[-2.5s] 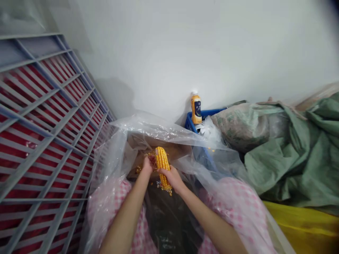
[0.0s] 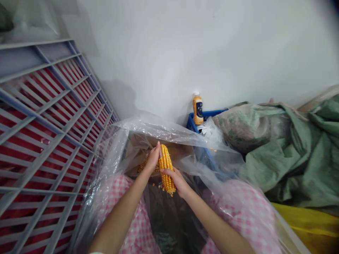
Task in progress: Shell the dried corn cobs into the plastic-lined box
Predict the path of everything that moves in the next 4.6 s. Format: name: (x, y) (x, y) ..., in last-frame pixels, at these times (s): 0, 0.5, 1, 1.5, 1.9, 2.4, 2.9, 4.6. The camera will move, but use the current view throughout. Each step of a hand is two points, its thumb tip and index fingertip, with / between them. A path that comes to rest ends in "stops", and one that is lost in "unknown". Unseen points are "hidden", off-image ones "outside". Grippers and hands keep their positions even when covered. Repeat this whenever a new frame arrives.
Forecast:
yellow dried corn cob: (166, 167) (166, 167) (167, 167) (167, 165) (167, 159) (167, 160) (164, 163) (163, 165)
left hand: (160, 142)/(165, 148) (161, 144)/(164, 148) (161, 145)/(165, 148) (159, 143)/(164, 148) (160, 146)/(162, 143) (160, 146)/(162, 144) (156, 146)/(159, 150) (157, 150)/(158, 152)
right hand: (163, 171)/(163, 169) (163, 171)/(164, 168) (162, 172)/(164, 168) (162, 172)/(166, 169) (162, 173)/(167, 164) (163, 173)/(168, 166) (162, 178)/(168, 172) (163, 179)/(169, 173)

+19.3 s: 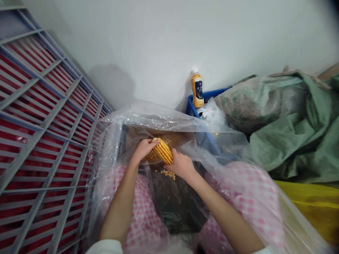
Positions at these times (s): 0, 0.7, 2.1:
yellow dried corn cob: (164, 152) (169, 147) (162, 163)
left hand: (159, 142)/(158, 145) (167, 140)/(172, 141) (161, 147)/(166, 157)
right hand: (167, 165)/(172, 156) (167, 152)/(174, 152) (179, 153)/(177, 155)

